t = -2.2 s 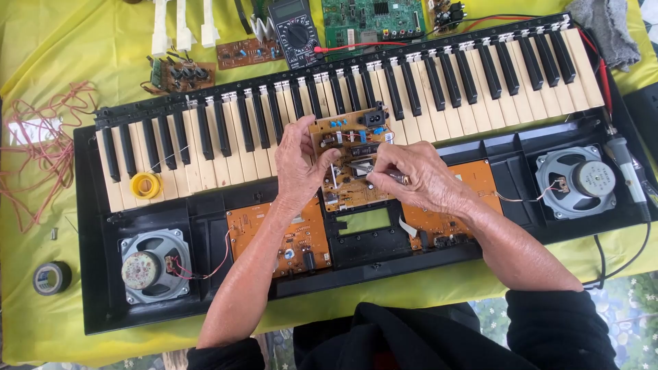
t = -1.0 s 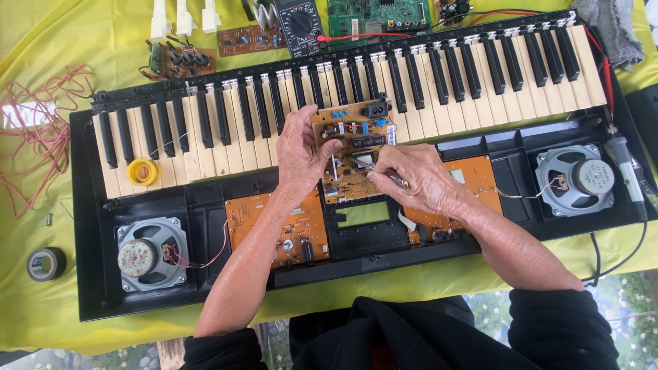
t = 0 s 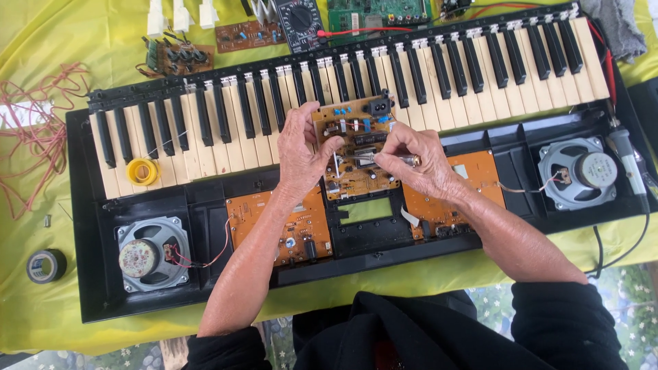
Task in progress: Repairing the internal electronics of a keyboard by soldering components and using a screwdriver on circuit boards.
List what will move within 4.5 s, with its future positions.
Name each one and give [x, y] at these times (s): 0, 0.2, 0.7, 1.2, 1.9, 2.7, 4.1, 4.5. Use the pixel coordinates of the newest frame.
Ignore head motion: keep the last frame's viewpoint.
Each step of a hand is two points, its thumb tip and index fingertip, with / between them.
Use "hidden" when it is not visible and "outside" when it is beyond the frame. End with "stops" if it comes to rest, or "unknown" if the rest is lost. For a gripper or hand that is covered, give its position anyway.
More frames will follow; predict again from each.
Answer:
clear-handled tester screwdriver: [389, 158] [389, 161] [389, 162] [387, 159] [386, 155] [385, 154] [362, 160] [361, 161]
right hand: [378, 155]/[387, 159] [379, 156]/[389, 161] [381, 158]/[389, 162] [378, 159]/[385, 160] [377, 150]/[382, 153] [377, 151]/[384, 154] [366, 178]/[370, 179] [364, 177]/[363, 175]

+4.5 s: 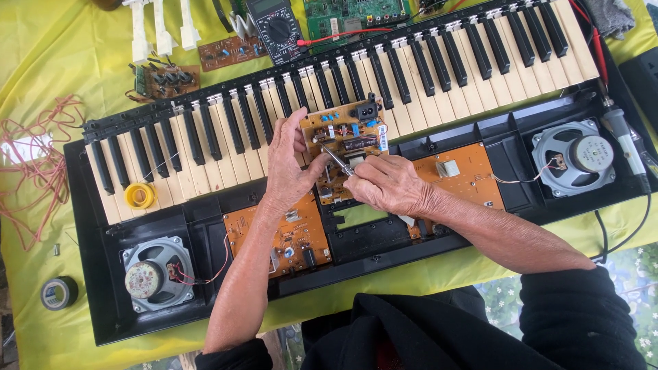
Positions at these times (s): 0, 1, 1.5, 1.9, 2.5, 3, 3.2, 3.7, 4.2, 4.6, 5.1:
clear-handled tester screwdriver: [347, 169] [364, 177] [370, 183] [370, 186] [346, 152] [307, 153] [306, 156] [305, 160] [308, 165] [308, 161] [310, 156]
left hand: [330, 153]/[304, 111] [325, 148]/[303, 113] [326, 147]/[303, 113] [325, 149]/[302, 114] [298, 144]/[296, 120] [301, 143]/[298, 121] [300, 145]/[297, 122] [305, 157]/[293, 123] [311, 157]/[293, 127] [309, 157]/[293, 127] [305, 157]/[293, 129]
right hand: [350, 184]/[350, 182] [359, 175]/[365, 181] [362, 178]/[370, 184] [362, 180]/[370, 185] [339, 158]/[338, 147] [300, 156]/[305, 149] [298, 159]/[304, 153] [296, 163]/[301, 157] [298, 169]/[303, 163] stops

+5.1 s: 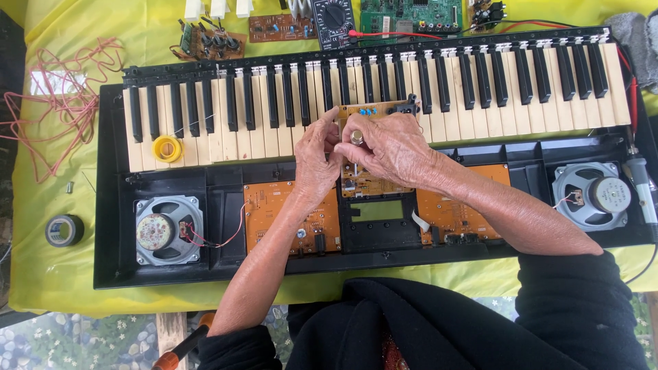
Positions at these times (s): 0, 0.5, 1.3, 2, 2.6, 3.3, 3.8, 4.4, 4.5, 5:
clear-handled tester screwdriver: [356, 138] [357, 136] [357, 141] [366, 130] [368, 126] [366, 127] [365, 125] [380, 146] [382, 146] [381, 157]
left hand: [340, 141]/[337, 110] [340, 141]/[337, 110] [342, 142]/[339, 109] [332, 135]/[338, 111] [334, 135]/[338, 112] [334, 135]/[337, 113] [337, 138]/[339, 112] [339, 140]/[336, 111] [341, 140]/[337, 111] [362, 151]/[336, 107]
right hand: [343, 146]/[350, 143] [344, 145]/[351, 141] [345, 146]/[350, 143] [351, 134]/[356, 133] [353, 129]/[357, 126] [351, 125]/[358, 126] [350, 127]/[357, 125] [368, 151]/[373, 142] [374, 154]/[378, 143] [387, 179]/[376, 168]

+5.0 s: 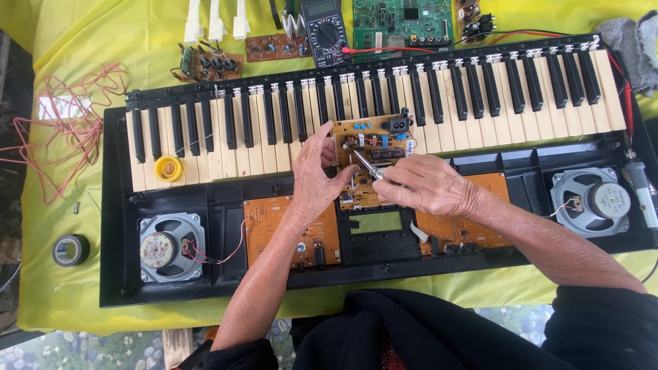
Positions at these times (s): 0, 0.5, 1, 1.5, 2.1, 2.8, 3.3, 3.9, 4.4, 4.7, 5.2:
brown power supply circuit board: [372, 161] [375, 162] [374, 161] [374, 160] [377, 161] [376, 164] [380, 169] [381, 178] [383, 184] stops
clear-handled tester screwdriver: [374, 172] [394, 158] [385, 161] [380, 167] [385, 167] [421, 128] [426, 138] [437, 161] [436, 170] [429, 175] [423, 178]
left hand: [357, 165]/[330, 123] [359, 163]/[337, 123] [360, 163]/[351, 130] [359, 162]/[345, 129] [357, 161]/[339, 123] [366, 152]/[345, 118] [371, 164]/[351, 136] [351, 190]/[352, 159] [351, 160]/[364, 162] [355, 156]/[374, 157] [354, 162]/[372, 161]
right hand: [381, 193]/[370, 183] [394, 170]/[395, 156] [386, 179]/[383, 170] [382, 191]/[373, 176] [385, 185]/[379, 174] [427, 129]/[423, 123] [438, 134]/[434, 133] [451, 162]/[450, 157] [445, 173]/[448, 167] [436, 183]/[441, 174] [428, 183]/[432, 170]

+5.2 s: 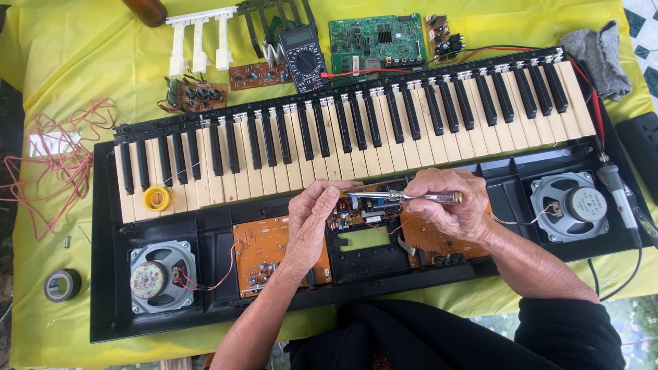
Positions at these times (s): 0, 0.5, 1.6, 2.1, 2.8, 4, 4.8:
clear-handled tester screwdriver: [403, 196] [413, 193] [372, 165] [372, 170] [381, 167] [358, 165] [364, 189]
left hand: [336, 185]/[354, 182] [336, 188]/[356, 182] [350, 198]/[356, 189] [354, 198]/[354, 191] [354, 196]/[354, 189] [352, 197]/[350, 191] [346, 203]/[345, 197]
right hand: [408, 201]/[411, 188] [420, 194]/[425, 186] [355, 169]/[361, 167] [355, 171]/[361, 170] [364, 170]/[368, 168] [345, 171]/[354, 172] [352, 185]/[365, 188]

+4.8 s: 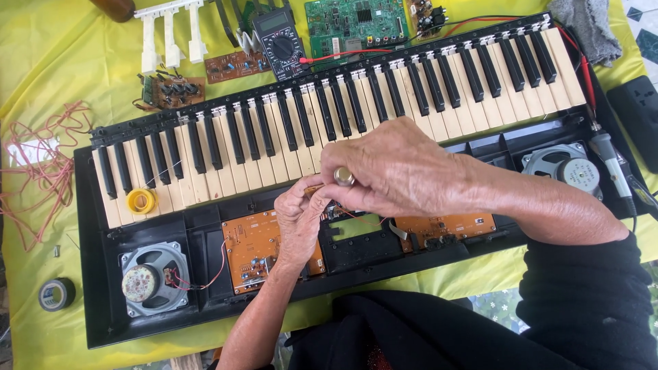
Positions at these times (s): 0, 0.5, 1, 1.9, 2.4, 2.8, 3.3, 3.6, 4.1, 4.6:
brown power supply circuit board: [347, 203] [347, 207] [349, 200] [351, 196] [351, 194] [351, 192] [353, 192] stops
clear-handled tester screwdriver: [342, 178] [349, 184] [365, 176] [385, 170] [402, 159] [402, 173] [397, 212] [379, 205] [380, 207] [460, 200]
left hand: [331, 192]/[330, 186] [336, 192]/[335, 186] [338, 188]/[338, 180] [336, 185]/[335, 176] [334, 185]/[334, 177] [331, 187]/[334, 180] [317, 174]/[335, 171] [317, 170]/[334, 170] [334, 164]/[344, 159] [335, 177]/[355, 170]
right hand: [330, 174]/[343, 177] [336, 183]/[352, 187] [354, 180]/[359, 183] [367, 173]/[370, 173] [387, 152]/[391, 157] [381, 173]/[385, 175] [381, 220]/[383, 211] [381, 235]/[380, 226] [384, 230]/[375, 225] [481, 218]/[472, 208]

